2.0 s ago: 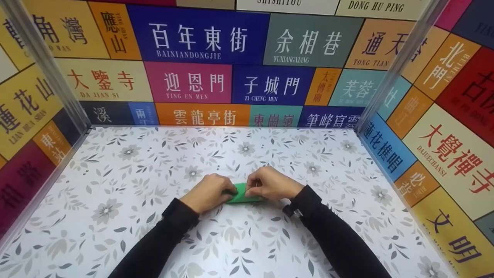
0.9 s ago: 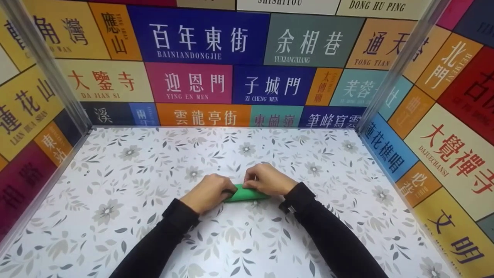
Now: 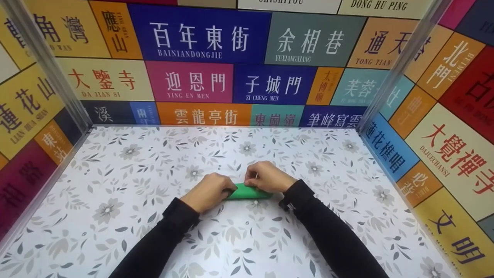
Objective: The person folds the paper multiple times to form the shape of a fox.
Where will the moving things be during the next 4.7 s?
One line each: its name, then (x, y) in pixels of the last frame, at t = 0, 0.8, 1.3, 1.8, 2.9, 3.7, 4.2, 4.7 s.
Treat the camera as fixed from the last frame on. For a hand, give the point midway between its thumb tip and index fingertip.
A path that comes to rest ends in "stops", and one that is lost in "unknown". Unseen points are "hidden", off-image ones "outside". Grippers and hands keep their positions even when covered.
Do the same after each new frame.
left hand: (236, 189) (242, 186) (245, 192) stops

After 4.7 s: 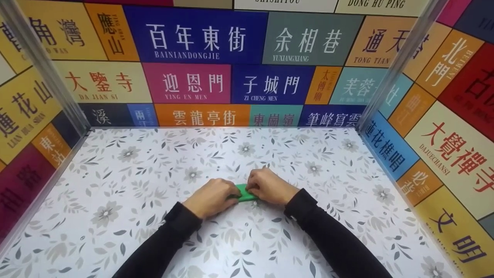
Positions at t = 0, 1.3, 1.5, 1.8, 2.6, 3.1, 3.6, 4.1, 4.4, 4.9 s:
left hand: (244, 196) (245, 193) (246, 193) (246, 195) (238, 196) (230, 198) (226, 199) (239, 196) (240, 195) (243, 196)

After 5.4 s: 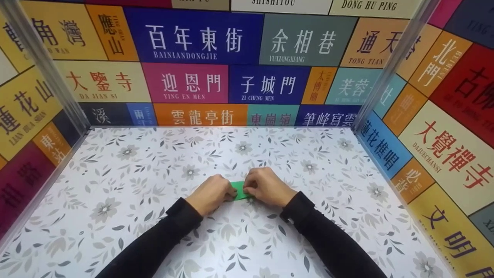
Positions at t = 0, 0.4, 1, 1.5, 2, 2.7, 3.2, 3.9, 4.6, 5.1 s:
green origami paper: (239, 191) (239, 191) (240, 190) (241, 190) (244, 190) (244, 190) (246, 189) stops
right hand: (248, 187) (246, 192) (250, 193) (256, 192) (264, 191) (270, 190) (271, 189) (277, 175) (275, 178) (278, 174)

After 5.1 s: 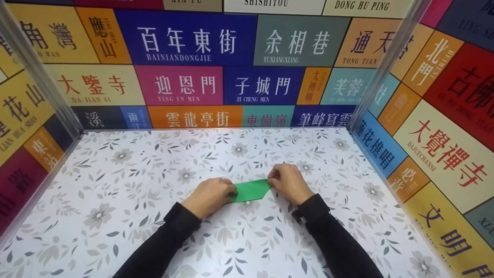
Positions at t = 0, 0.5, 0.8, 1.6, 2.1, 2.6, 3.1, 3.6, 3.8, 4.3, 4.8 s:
right hand: (274, 176) (270, 180) (263, 188) (254, 203) (252, 206) (250, 206) (250, 206) (250, 210) (249, 210) (260, 187) (249, 183)

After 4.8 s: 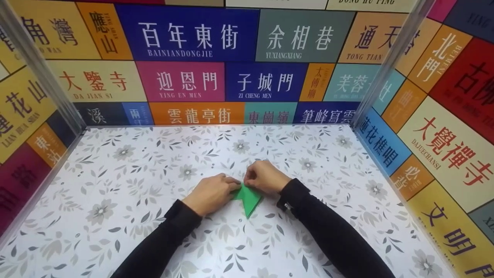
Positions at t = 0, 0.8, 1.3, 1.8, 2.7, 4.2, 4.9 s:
green origami paper: (247, 198) (247, 198) (247, 198) (247, 197) (247, 197) (245, 197) (237, 191)
left hand: (242, 187) (243, 187) (242, 187) (242, 186) (242, 187) (243, 186) (225, 179)
right hand: (251, 180) (250, 181) (254, 185) (262, 189) (267, 191) (252, 190) (252, 190)

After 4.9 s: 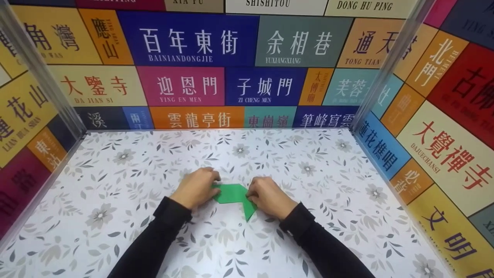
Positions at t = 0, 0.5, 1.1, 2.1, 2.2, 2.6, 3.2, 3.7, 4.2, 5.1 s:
green origami paper: (237, 195) (234, 195) (234, 194) (237, 195) (237, 195) (241, 197) (244, 199) stops
left hand: (225, 183) (214, 185) (213, 184) (228, 191) (228, 192) (232, 193) (241, 201) (243, 203) stops

